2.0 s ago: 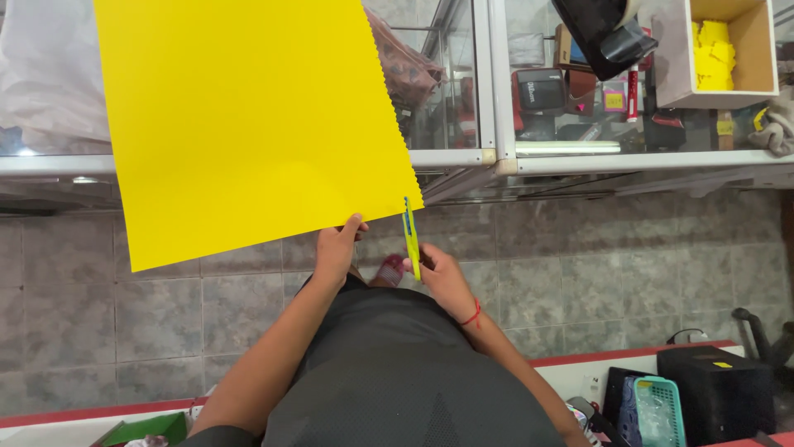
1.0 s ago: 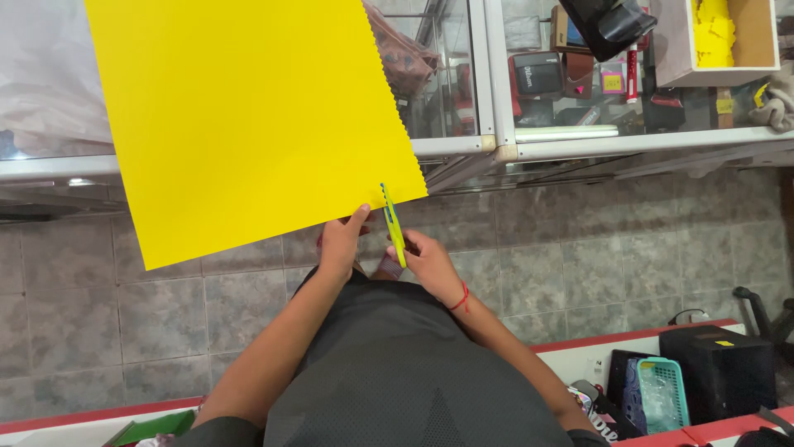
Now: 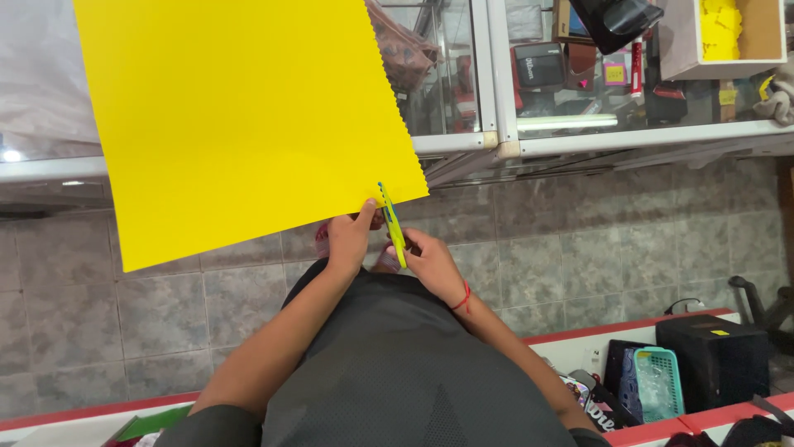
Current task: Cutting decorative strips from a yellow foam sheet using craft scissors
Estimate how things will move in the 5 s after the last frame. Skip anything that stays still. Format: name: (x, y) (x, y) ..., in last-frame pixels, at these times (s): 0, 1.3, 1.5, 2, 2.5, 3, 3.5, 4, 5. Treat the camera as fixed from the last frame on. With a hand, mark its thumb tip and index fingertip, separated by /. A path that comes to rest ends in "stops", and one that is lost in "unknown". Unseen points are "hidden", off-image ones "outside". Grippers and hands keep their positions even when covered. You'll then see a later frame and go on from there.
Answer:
large yellow foam sheet: (243, 102) (259, 111) (259, 110) (260, 110) (261, 110) (262, 111) (268, 115) (265, 112) (279, 120)
yellow-green and blue craft scissors: (393, 225) (409, 223) (413, 223) (411, 224) (413, 225) (414, 227) (417, 228) (417, 228) (420, 219)
left hand: (377, 199)/(381, 211) (402, 198)/(394, 206) (405, 201)/(391, 202) (409, 205)/(388, 199) (410, 208)/(386, 197) (412, 210)/(389, 200) (416, 208)/(393, 200) (395, 204)/(383, 209) (396, 214)/(390, 224)
right hand: (386, 247)/(388, 236) (402, 244)/(403, 239) (405, 243)/(405, 238) (405, 245)/(405, 241) (408, 245)/(407, 243) (410, 248)/(409, 249) (413, 251)/(417, 254) (413, 252)/(415, 249) (413, 240)/(412, 240)

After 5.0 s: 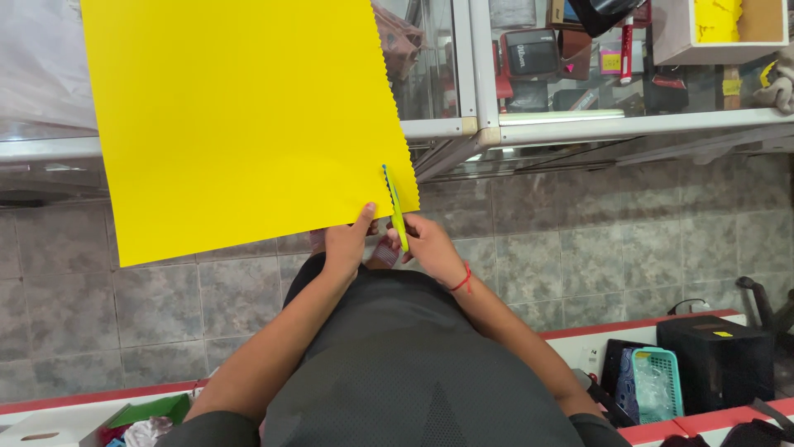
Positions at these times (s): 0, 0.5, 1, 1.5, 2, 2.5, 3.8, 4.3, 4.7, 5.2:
large yellow foam sheet: (246, 103) (249, 106) (246, 111) (255, 116) (258, 119) (253, 118) (259, 120) (258, 129) (267, 133) (245, 122)
yellow-green and blue craft scissors: (396, 207) (397, 204) (396, 207) (398, 198) (398, 193) (395, 190) (394, 172) (396, 181) (402, 194) (382, 189)
left hand: (369, 202)/(365, 212) (376, 207)/(363, 217) (375, 216)/(359, 217) (378, 224)/(360, 217) (380, 223)/(371, 234) (380, 222)/(368, 230) (388, 238)/(368, 231) (383, 255)/(378, 269) (385, 261)/(381, 277) (366, 262)/(361, 282)
right hand: (388, 229)/(388, 229) (389, 224)/(387, 225) (387, 227)/(388, 230) (390, 217)/(390, 225) (389, 211)/(389, 219) (387, 207)/(388, 214) (387, 184)/(386, 199) (387, 198)/(388, 212) (392, 206)/(391, 219) (372, 202)/(371, 213)

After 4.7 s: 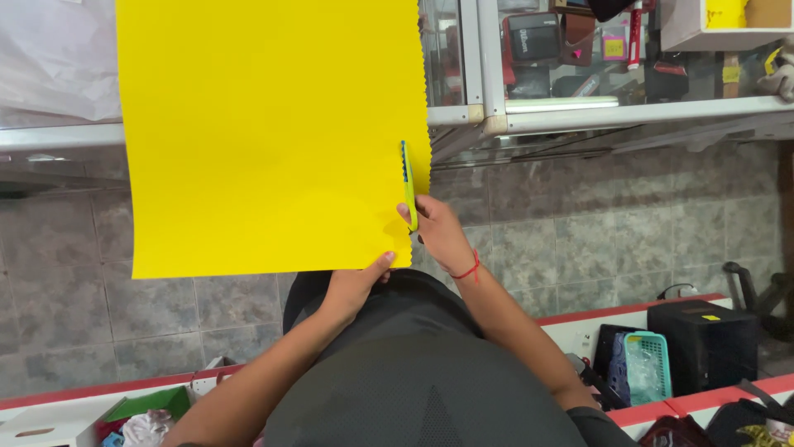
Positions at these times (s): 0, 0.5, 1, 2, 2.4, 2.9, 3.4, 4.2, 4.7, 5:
large yellow foam sheet: (269, 124) (246, 112) (232, 105) (234, 105) (235, 103) (224, 114) (216, 115) (223, 116) (235, 125) (238, 125)
yellow-green and blue craft scissors: (409, 186) (389, 181) (375, 179) (366, 171) (371, 171) (364, 166) (360, 164) (363, 145) (367, 146) (373, 139)
left hand: (393, 255)/(388, 271) (373, 256)/(367, 276) (356, 257)/(346, 275) (300, 256)/(297, 266) (307, 259)/(294, 249) (302, 272)/(286, 262) (296, 276)/(284, 266) (296, 285)/(290, 282) (296, 285)/(291, 288) (295, 284)/(291, 298)
right hand: (399, 199)/(398, 212) (379, 195)/(378, 206) (362, 193)/(361, 206) (347, 180)/(345, 190) (355, 183)/(350, 192) (346, 179)/(344, 185) (341, 180)/(340, 184) (345, 152)/(344, 165) (352, 159)/(352, 175) (360, 154)/(360, 172)

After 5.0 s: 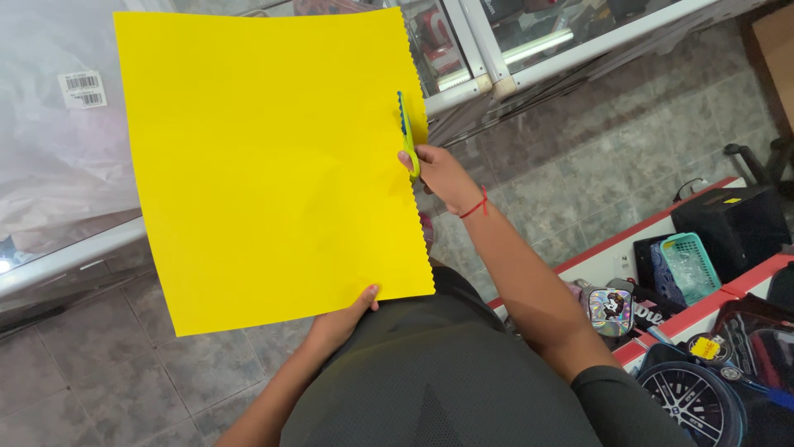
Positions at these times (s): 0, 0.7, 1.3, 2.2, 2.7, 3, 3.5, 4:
yellow-green and blue craft scissors: (408, 134) (408, 128) (404, 126) (400, 104) (396, 101) (398, 91) (398, 89) (399, 79)
right hand: (401, 152)/(404, 168) (397, 143)/(402, 162) (396, 139)/(403, 160) (394, 119)/(397, 140) (387, 111)/(390, 131) (391, 109)/(401, 127) (387, 105)/(402, 124) (388, 94)/(408, 115)

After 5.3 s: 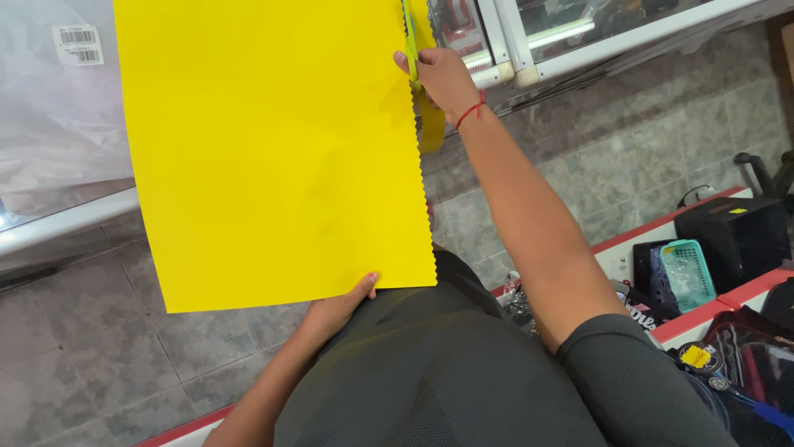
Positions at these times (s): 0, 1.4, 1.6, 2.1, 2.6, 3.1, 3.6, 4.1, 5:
large yellow foam sheet: (275, 138) (273, 137) (277, 135) (273, 135) (258, 90) (238, 45) stops
yellow-green and blue craft scissors: (411, 40) (402, 18) (404, 4) outside outside (458, 27) (594, 82) (643, 131) (786, 120)
yellow zigzag-edged foam strip: (431, 114) (431, 114) (434, 98) (428, 97) (430, 88) (431, 90) (482, 131) (608, 139) (649, 173)
left hand: (372, 276)/(367, 302) (372, 270)/(366, 295) (372, 271)/(366, 295) (372, 268)/(366, 293) (357, 228)/(363, 249) (432, 174)/(384, 153) (478, 165)/(451, 131) (587, 143)/(615, 118) (436, 167)/(408, 165)
right hand: (397, 54)/(421, 78) (389, 31)/(410, 57) (391, 17)/(411, 44) (392, 10)/(407, 39) (421, 12)/(417, 9) (438, 36)/(437, 22) (576, 102)/(563, 84) (646, 158)/(606, 142) (728, 129)/(760, 116)

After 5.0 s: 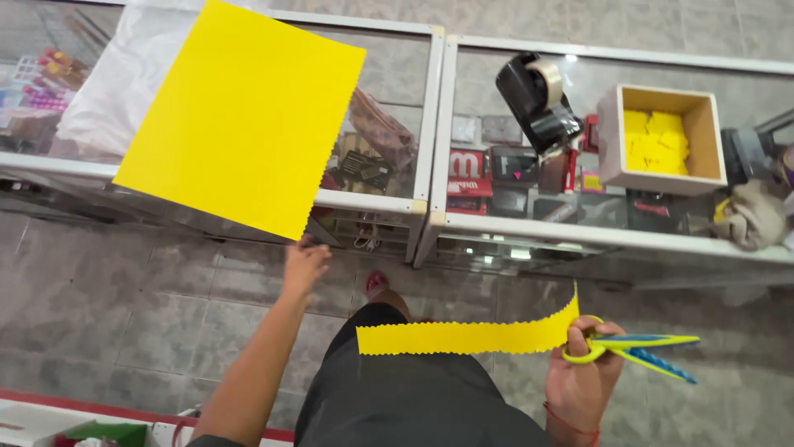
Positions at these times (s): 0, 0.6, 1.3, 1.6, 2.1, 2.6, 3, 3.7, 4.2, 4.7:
large yellow foam sheet: (243, 120) (253, 125) (275, 93) (340, 126) (338, 79) (384, 99) stops
yellow-green and blue craft scissors: (620, 345) (594, 318) (577, 275) (562, 257) (565, 210) (592, 280) (675, 396) outside (755, 178) (707, 200)
yellow zigzag-edged foam strip: (484, 337) (464, 330) (455, 258) (450, 245) (461, 199) (520, 258) (619, 351) (673, 226) (634, 192) (608, 189)
left hand: (326, 247)/(309, 237) (187, 176)/(184, 174) outside (326, 7)/outside (359, 136)/(369, 100) (465, 217)/(491, 200) (599, 337)/(612, 340) (655, 218)/(649, 212) (665, 168)/(655, 176) (685, 159)/(665, 167)
right hand: (570, 330)/(596, 330) (541, 308)/(569, 302) (534, 261)/(554, 257) (521, 242)/(542, 241) (528, 193)/(546, 189) (552, 246)/(572, 251) (645, 360)/(660, 361) (748, 255)/(754, 254) (717, 179)/(722, 177) (696, 219)/(710, 217)

